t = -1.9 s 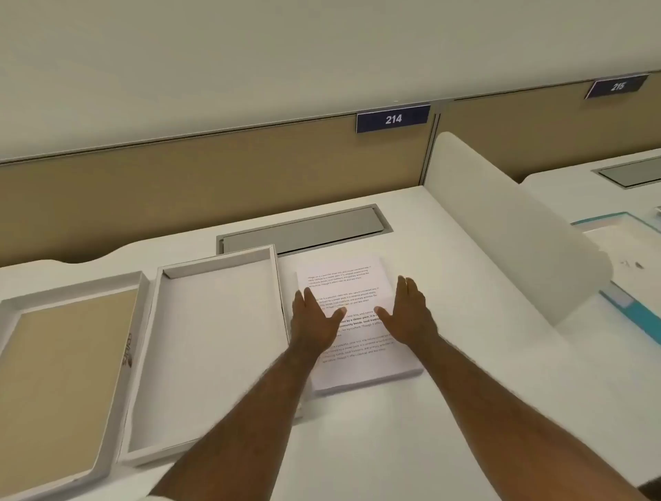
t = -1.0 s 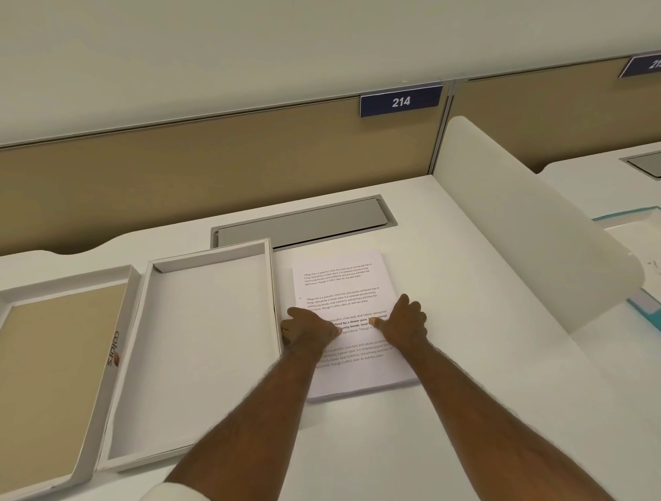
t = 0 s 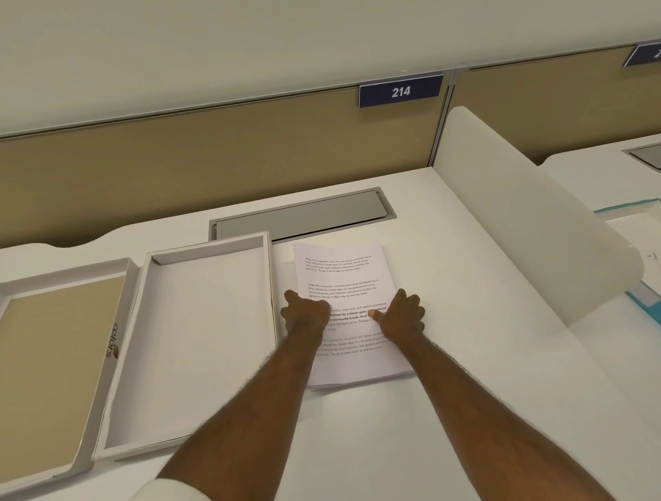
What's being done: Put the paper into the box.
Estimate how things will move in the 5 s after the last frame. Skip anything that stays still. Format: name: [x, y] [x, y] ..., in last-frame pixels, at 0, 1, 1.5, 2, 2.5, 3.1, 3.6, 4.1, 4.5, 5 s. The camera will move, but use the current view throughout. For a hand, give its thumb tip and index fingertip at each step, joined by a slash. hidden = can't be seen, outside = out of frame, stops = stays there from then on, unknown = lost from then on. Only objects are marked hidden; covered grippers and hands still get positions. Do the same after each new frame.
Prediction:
stack of printed paper: [349, 309] [362, 291] [375, 272] [371, 274] [373, 270] [264, 290] [216, 315] [228, 321] stops
left hand: [324, 306]/[298, 299] [327, 298]/[322, 278] [328, 284]/[318, 278] [331, 267]/[323, 256] [328, 275]/[318, 272] [197, 289]/[192, 296] [143, 314]/[139, 323] [161, 319]/[155, 327] [159, 321]/[152, 325] [165, 342]/[152, 329]
right hand: [371, 311]/[400, 299] [375, 294]/[390, 286] [409, 274]/[428, 264] [405, 269]/[422, 257] [419, 280]/[429, 271] [293, 266]/[303, 264] [229, 291]/[244, 288] [235, 300]/[252, 297] [234, 303]/[251, 301] [238, 311]/[252, 307]

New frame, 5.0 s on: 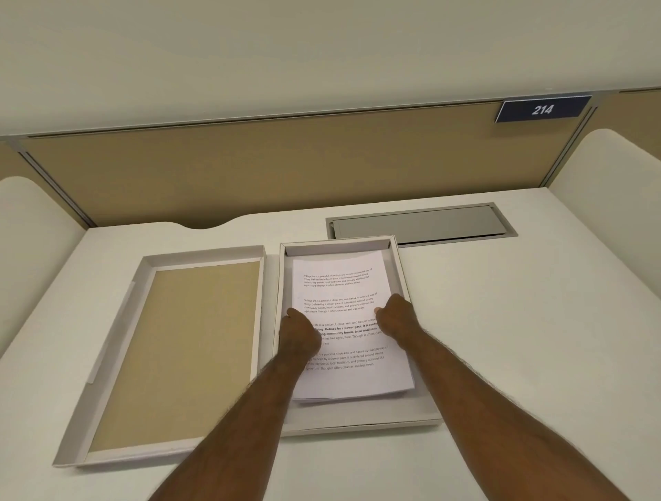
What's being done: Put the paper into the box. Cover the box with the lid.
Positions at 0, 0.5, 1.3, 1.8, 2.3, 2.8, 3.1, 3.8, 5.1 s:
green and white box lid: [179, 347] [179, 347] [179, 347] [179, 347] [197, 343] [173, 306] [173, 227] [279, 262] [318, 248]
left hand: [310, 330]/[293, 316] [311, 337]/[298, 320] [327, 331]/[306, 305] [216, 328]/[206, 309] [96, 417]/[86, 405] [49, 404]/[52, 384] [63, 340]/[66, 313] [310, 352]/[270, 311] [239, 298]/[251, 297]
right hand: [380, 310]/[388, 308] [376, 316]/[391, 311] [373, 313]/[389, 295] [295, 322]/[297, 299] [244, 367]/[254, 335] [249, 336]/[227, 313] [287, 266]/[264, 242] [286, 270]/[301, 236] [399, 230]/[387, 227]

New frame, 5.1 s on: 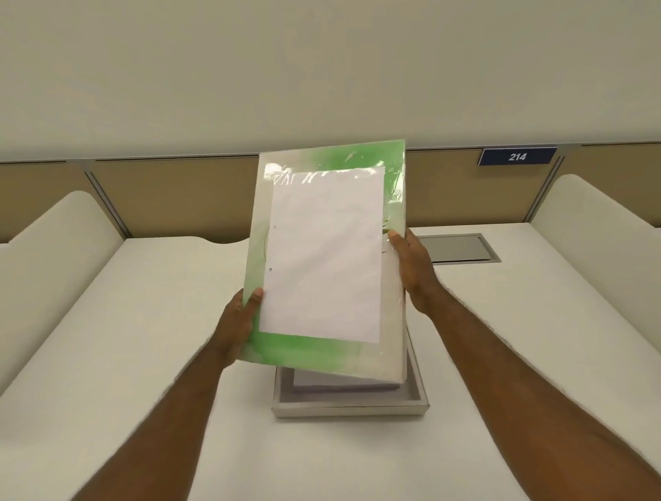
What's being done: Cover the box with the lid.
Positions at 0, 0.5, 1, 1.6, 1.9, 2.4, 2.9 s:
green and white box lid: [324, 258] [337, 283] [344, 297] [346, 320] [348, 323] stops
left hand: [259, 288]/[268, 291] [273, 301]/[276, 313] [281, 314]/[279, 318] [283, 345]/[277, 325] [293, 354]/[286, 331] [305, 347]/[294, 322] [317, 323]/[306, 299]
right hand: [387, 236]/[379, 235] [390, 282]/[399, 270] [396, 297]/[404, 287] [400, 325]/[406, 309] [395, 333]/[400, 315] [388, 338]/[397, 316] [368, 321]/[378, 299]

